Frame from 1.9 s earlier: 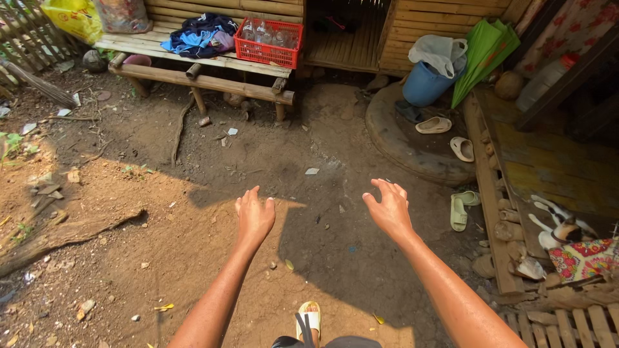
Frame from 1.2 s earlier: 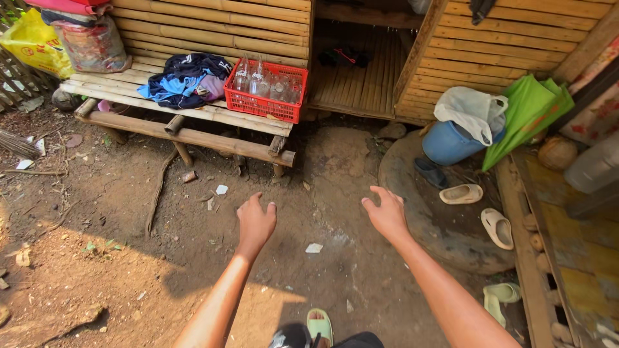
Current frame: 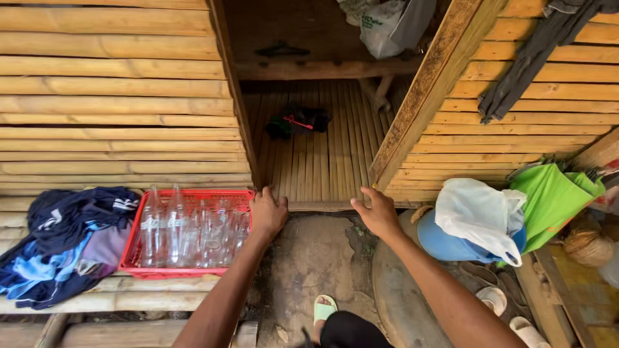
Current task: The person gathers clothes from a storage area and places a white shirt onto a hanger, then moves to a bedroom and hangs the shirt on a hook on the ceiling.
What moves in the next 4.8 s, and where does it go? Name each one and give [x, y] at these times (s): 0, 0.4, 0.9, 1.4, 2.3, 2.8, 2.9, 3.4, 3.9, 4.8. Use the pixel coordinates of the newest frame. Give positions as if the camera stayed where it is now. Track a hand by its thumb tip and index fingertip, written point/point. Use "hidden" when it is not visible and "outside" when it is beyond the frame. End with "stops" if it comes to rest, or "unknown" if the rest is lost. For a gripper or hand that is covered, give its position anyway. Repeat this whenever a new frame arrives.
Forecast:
bundle of grey, green and black clothes: [297, 122] [297, 122] [297, 122] [297, 122] [297, 122] [297, 122] [297, 122] [297, 122] [299, 125] [309, 92]
left hand: [283, 197]/[269, 185] [304, 140]/[293, 132] [306, 98]/[297, 92] [307, 68]/[299, 63] [299, 54]/[290, 53] [292, 68]/[282, 66] [290, 80]/[281, 79] [289, 123]/[284, 118] [293, 142]/[290, 135] [296, 78]/[283, 74]
right hand: [352, 200]/[363, 187] [359, 138]/[368, 132] [354, 96]/[363, 93] [357, 61]/[365, 60] [344, 51]/[350, 52] [328, 68]/[333, 67] [323, 78]/[328, 77] [307, 113]/[307, 109] [304, 131]/[301, 124] [316, 66]/[317, 70]

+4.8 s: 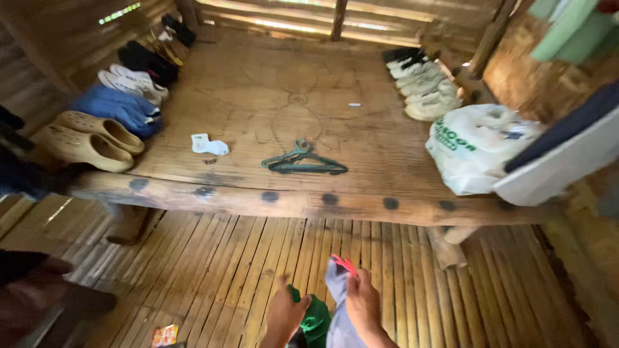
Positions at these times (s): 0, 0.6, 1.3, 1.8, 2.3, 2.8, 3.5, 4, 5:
bundle of grey, green and black clothes: [331, 314] outside outside outside hidden hidden hidden outside outside
left hand: [308, 298]/[285, 277] outside outside unknown
right hand: [351, 276]/[353, 276] outside/[358, 319] outside unknown

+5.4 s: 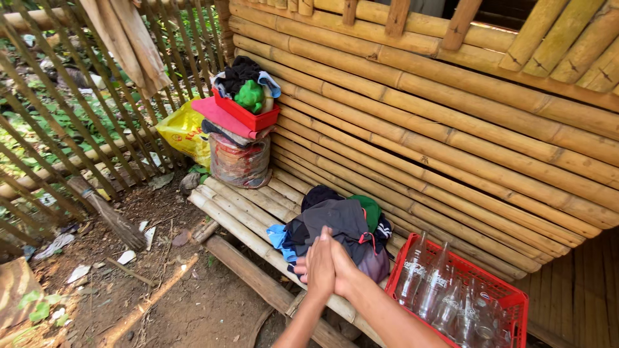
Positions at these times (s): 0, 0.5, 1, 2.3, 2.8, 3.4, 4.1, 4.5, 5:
left hand: [323, 237]/[321, 228] [290, 272]/[305, 277] [347, 282]/[350, 294] outside outside outside outside [617, 73]/[601, 81] [590, 78]/[574, 84]
right hand: [328, 232]/[309, 245] [304, 273]/[310, 265] [420, 314]/[432, 310] outside outside outside outside outside outside

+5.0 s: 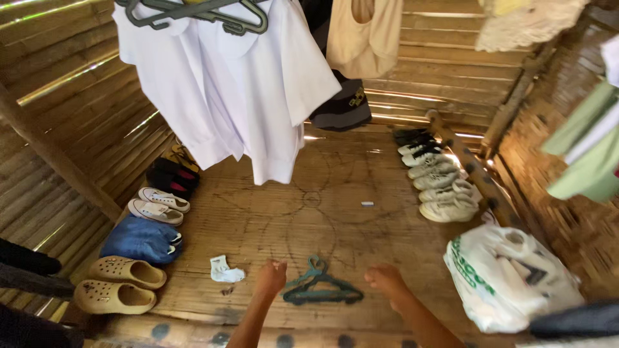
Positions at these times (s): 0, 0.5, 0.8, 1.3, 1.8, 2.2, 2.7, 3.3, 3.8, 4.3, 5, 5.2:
left hand: [285, 260]/[276, 262] [281, 219]/[273, 223] [255, 233]/[247, 239] [201, 299]/[196, 308] [191, 314]/[184, 324] [197, 310]/[192, 317] [200, 309]/[194, 316] [190, 322]/[189, 335] [182, 345]/outside outside outside outside
right hand: [367, 272]/[367, 276] [348, 205]/[346, 208] [319, 210]/[317, 210] [274, 242]/[274, 245] [267, 257]/[268, 258] [272, 253]/[274, 255] [274, 256]/[276, 259] [272, 263]/[274, 267] [266, 278]/[268, 282] [248, 301]/[248, 301] [248, 295]/[250, 296] [258, 286]/[260, 286]

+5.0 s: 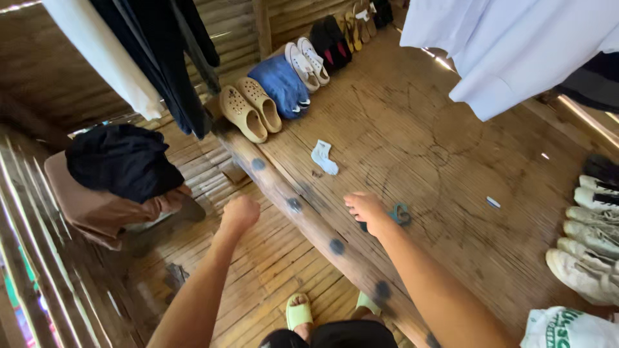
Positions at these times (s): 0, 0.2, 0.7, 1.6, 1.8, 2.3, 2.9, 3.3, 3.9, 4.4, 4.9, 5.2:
teal plastic hanger: [397, 216] [397, 216] [397, 216] [375, 210] [357, 195] [305, 204] [287, 214] [257, 203] [270, 191] [266, 177] [275, 177] [275, 178]
dark green-black plastic hanger: [367, 227] [367, 227] [367, 227] [376, 222] [362, 211] [316, 220] [302, 228] [299, 216] [305, 199] [302, 189] [309, 186] [309, 188]
left hand: [255, 205]/[251, 212] [261, 201]/[256, 205] [294, 209]/[286, 202] [302, 223]/[293, 217] [297, 206]/[290, 199] [281, 200]/[273, 195] [284, 225]/[276, 224] [254, 219]/[250, 221] [269, 220]/[267, 223] [267, 205]/[267, 208] [276, 209]/[274, 212] [275, 209]/[275, 213]
right hand: [347, 201]/[346, 203] [356, 200]/[357, 201] [383, 230]/[392, 236] [381, 231]/[387, 233] [369, 220]/[374, 220] [321, 222]/[328, 216] [315, 227]/[321, 222] [323, 222]/[325, 216] [323, 221]/[324, 217] [317, 213]/[319, 210] [322, 217]/[324, 214] [321, 217]/[325, 214]

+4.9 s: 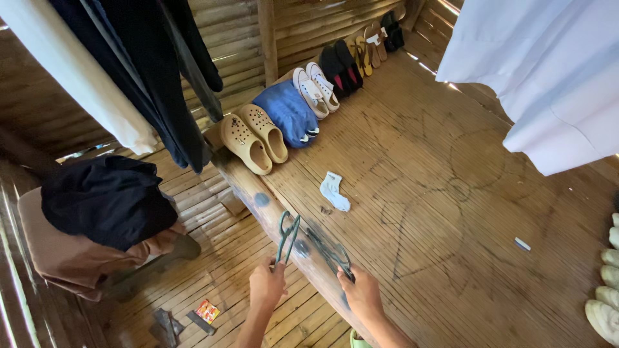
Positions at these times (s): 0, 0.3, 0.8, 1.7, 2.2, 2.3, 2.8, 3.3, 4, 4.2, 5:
teal plastic hanger: [286, 240] [286, 240] [282, 228] [320, 241] [326, 250] [324, 250] [316, 282] [318, 279] [315, 255] [317, 246] [298, 256]
dark green-black plastic hanger: [332, 255] [331, 255] [338, 262] [322, 258] [327, 260] [327, 260] [320, 283] [322, 284] [320, 256] [323, 244] [308, 251]
left hand: [283, 262]/[281, 264] [282, 262]/[281, 265] [284, 251]/[282, 250] [317, 262]/[315, 258] [323, 276]/[321, 268] [319, 275]/[313, 264] [312, 249]/[300, 238] [319, 261]/[307, 242] [318, 240]/[307, 219] [319, 230]/[308, 208] [293, 242]/[297, 241]
right hand: [340, 274]/[341, 269] [338, 274]/[342, 268] [334, 269]/[334, 260] [318, 254]/[323, 241] [320, 261]/[330, 244] [320, 265]/[329, 244] [311, 284]/[311, 261] [316, 294]/[314, 265] [325, 278]/[327, 265] [329, 264]/[330, 256] [316, 270]/[318, 262]

